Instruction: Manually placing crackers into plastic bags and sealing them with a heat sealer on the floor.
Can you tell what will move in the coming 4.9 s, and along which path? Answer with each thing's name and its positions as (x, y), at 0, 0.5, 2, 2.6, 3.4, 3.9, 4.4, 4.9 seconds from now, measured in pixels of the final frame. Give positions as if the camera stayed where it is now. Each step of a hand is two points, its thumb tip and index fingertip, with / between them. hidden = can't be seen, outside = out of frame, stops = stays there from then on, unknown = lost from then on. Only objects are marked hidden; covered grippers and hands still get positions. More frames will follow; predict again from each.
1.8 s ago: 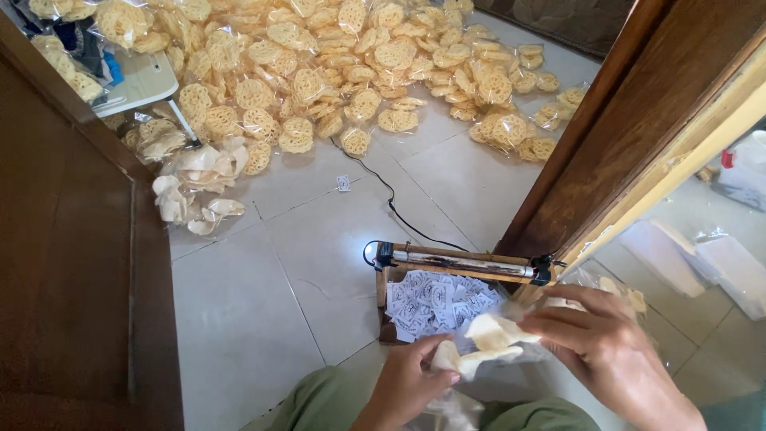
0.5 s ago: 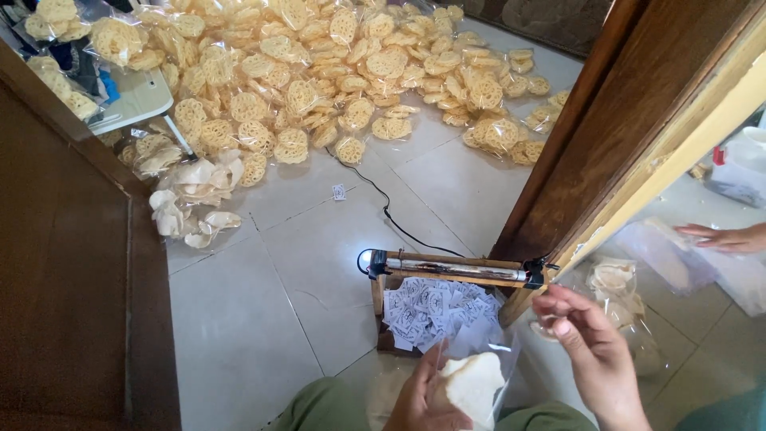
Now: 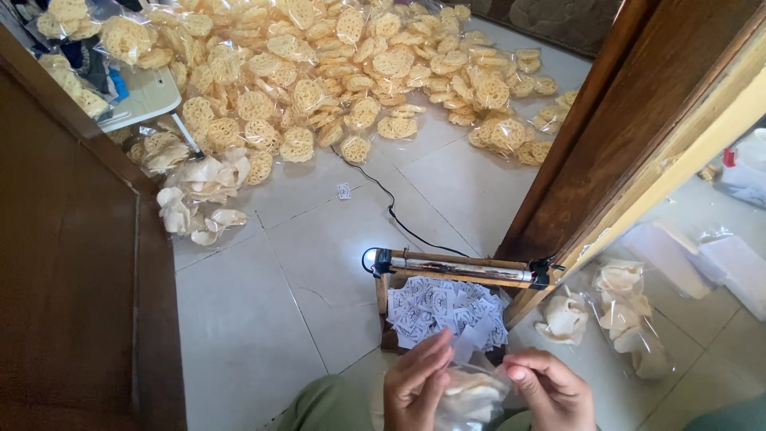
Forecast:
clear bag of white crackers: (469, 395) (469, 402) (457, 327) (464, 319) (237, 140) stops
clear bag of white crackers: (646, 353) (646, 353) (646, 353) (646, 353) (642, 357) (634, 322) (497, 392) (489, 399)
left hand: (450, 377)/(451, 355) (440, 348)/(432, 332) (424, 278)/(424, 280) (447, 306)/(448, 303) (298, 312)/(271, 311) (311, 339)/(279, 333) (506, 416)/(509, 354) (458, 416)/(474, 367)
right hand: (512, 374)/(508, 364) (523, 357)/(539, 344) (498, 288)/(491, 290) (474, 318)/(492, 286) (597, 364)/(631, 357) (567, 318)/(581, 294) (527, 397)/(544, 364) (517, 373)/(519, 367)

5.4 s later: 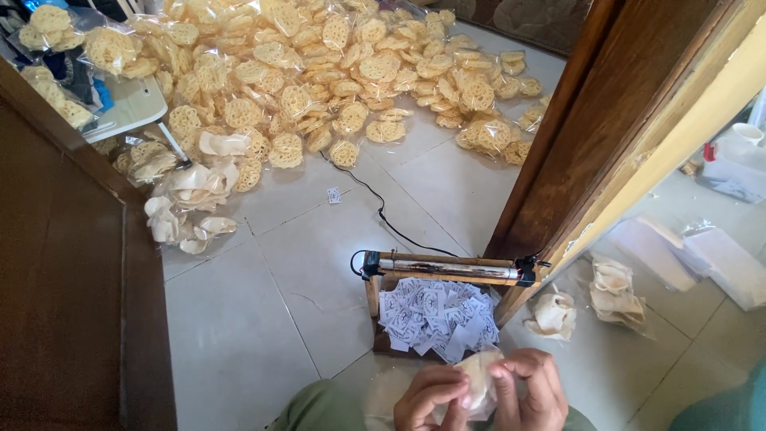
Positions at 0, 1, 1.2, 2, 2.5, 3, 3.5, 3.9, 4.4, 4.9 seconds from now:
clear bag of white crackers: (478, 383) (449, 369) (445, 358) (448, 352) (460, 362) (138, 181) (133, 177) stops
clear bag of white crackers: (552, 315) (552, 315) (552, 315) (552, 315) (552, 315) (554, 319) (548, 355) (466, 378) (454, 387) (455, 370)
left hand: (464, 394)/(460, 389) (420, 318)/(421, 315) (411, 298)/(415, 299) (414, 283)/(414, 285) (439, 308)/(439, 310) (158, 280)/(160, 276) (345, 340)/(323, 322) (479, 405)/(449, 329) (430, 384)/(424, 376) (419, 358)/(430, 356)
right hand: (501, 365)/(505, 369) (494, 324)/(487, 328) (487, 306)/(478, 308) (486, 287)/(481, 290) (462, 319)/(476, 295) (556, 326)/(580, 326) (564, 375)/(562, 351) (502, 397)/(505, 351) (486, 373)/(489, 375) (507, 358)/(492, 350)

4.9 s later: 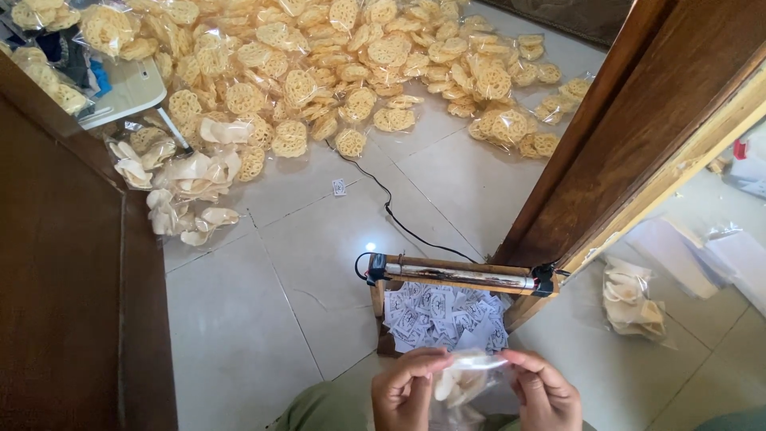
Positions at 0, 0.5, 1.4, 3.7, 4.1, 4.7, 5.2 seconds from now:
clear bag of white crackers: (468, 381) (457, 366) (458, 352) (250, 219) stops
clear bag of white crackers: (632, 310) (632, 310) (632, 310) hidden (491, 388) (488, 422) (484, 430)
left hand: (432, 373)/(444, 371) (425, 372)/(425, 370) (423, 291)/(424, 291) (292, 357)/(256, 346) (498, 409)/(463, 347) outside/(481, 388) (480, 415)/(473, 420)
right hand: (523, 369)/(507, 359) (497, 382)/(497, 376) (500, 302)/(494, 301) unknown

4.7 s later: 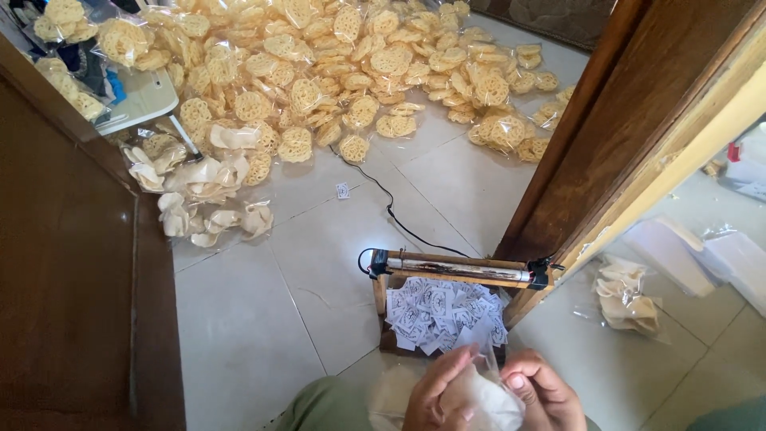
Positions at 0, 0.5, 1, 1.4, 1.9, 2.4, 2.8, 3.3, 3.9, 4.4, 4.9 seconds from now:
clear bag of white crackers: (481, 399) (476, 405) (485, 395) (476, 393) (458, 377) (454, 344) (455, 330) (457, 331) (458, 332) (300, 289) (174, 207)
clear bag of white crackers: (621, 280) (621, 280) (621, 280) (621, 280) (621, 280) (621, 280) (621, 280) (621, 280) (621, 280) (621, 280) (626, 297)
left hand: (474, 410)/(470, 357) (470, 383)/(463, 386) (458, 379)/(450, 389) (440, 379)/(456, 376) (432, 366)/(428, 364) (419, 300)/(424, 301) (421, 283)/(423, 286) (422, 283)/(422, 285) (437, 299)/(440, 295) (247, 282)/(260, 269) (222, 329)/(207, 316)
right hand: (512, 381)/(501, 380) (505, 384)/(503, 385) (537, 358)/(538, 356) (514, 374)/(509, 356) (498, 385)/(498, 379) (499, 311)/(492, 314) (497, 294)/(492, 294) (497, 292)/(493, 292) (494, 317)/(509, 296) (565, 361)/(565, 357) (626, 305)/(640, 301)

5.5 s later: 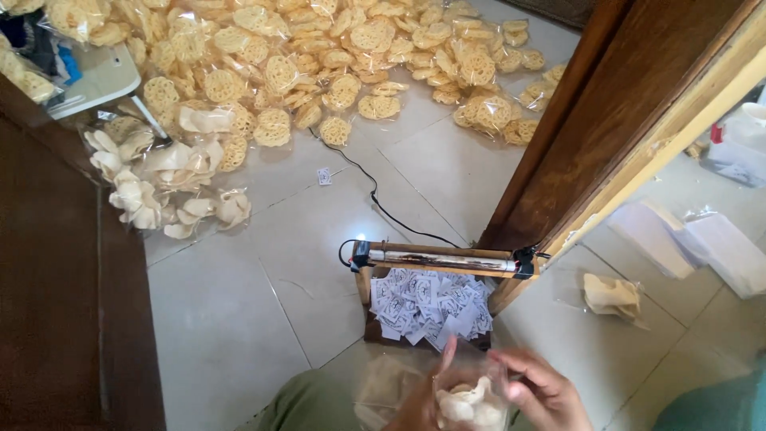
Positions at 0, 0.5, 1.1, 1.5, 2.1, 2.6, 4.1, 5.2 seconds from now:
clear bag of white crackers: (469, 399) (442, 379) (439, 348) (431, 340) (433, 324) (437, 323) (185, 203) (185, 203)
clear bag of white crackers: (612, 296) (612, 296) (612, 296) (612, 296) (612, 296) (612, 296) (583, 300) (454, 402)
left hand: (478, 425)/(454, 342) (416, 368)/(423, 363) (413, 347)/(414, 339) (400, 293)/(400, 293) (398, 274)/(398, 276) (400, 272)/(399, 275) (209, 318)/(187, 313) (421, 364)/(422, 345)
right hand: (512, 385)/(499, 358) (488, 368)/(490, 372) (474, 361)/(468, 348) (476, 297)/(471, 301) (474, 277)/(472, 278) (476, 275)/(474, 276) (609, 313)/(609, 309) (513, 369)/(495, 363)

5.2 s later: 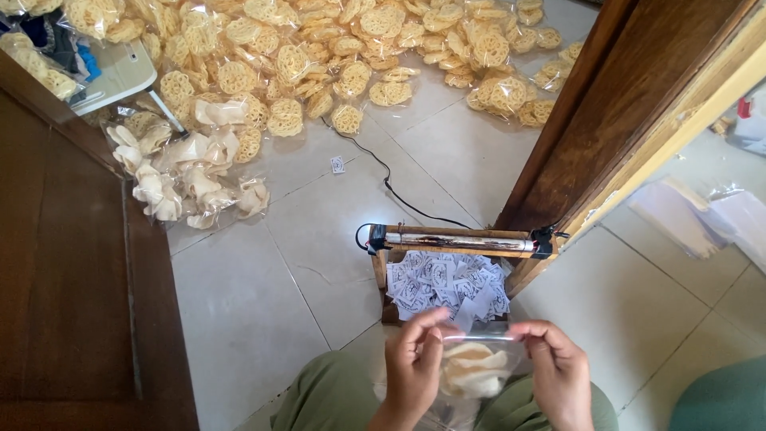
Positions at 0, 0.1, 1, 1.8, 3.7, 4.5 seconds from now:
clear bag of white crackers: (475, 366) (472, 357) (453, 279) (457, 268) (197, 243) (197, 243)
clear bag of white crackers: hidden hidden (611, 238) (611, 238) (487, 369) (475, 390)
left hand: (442, 331)/(443, 313) (447, 336)/(457, 328) (424, 253)/(424, 255) (427, 255)/(428, 258) (471, 378)/(451, 326) (441, 362)/(435, 360)
right hand: (533, 339)/(516, 333) (524, 340)/(511, 321) (500, 258)/(497, 261) (504, 264)/(503, 265) (548, 373)/(545, 339) (533, 358)/(530, 361)

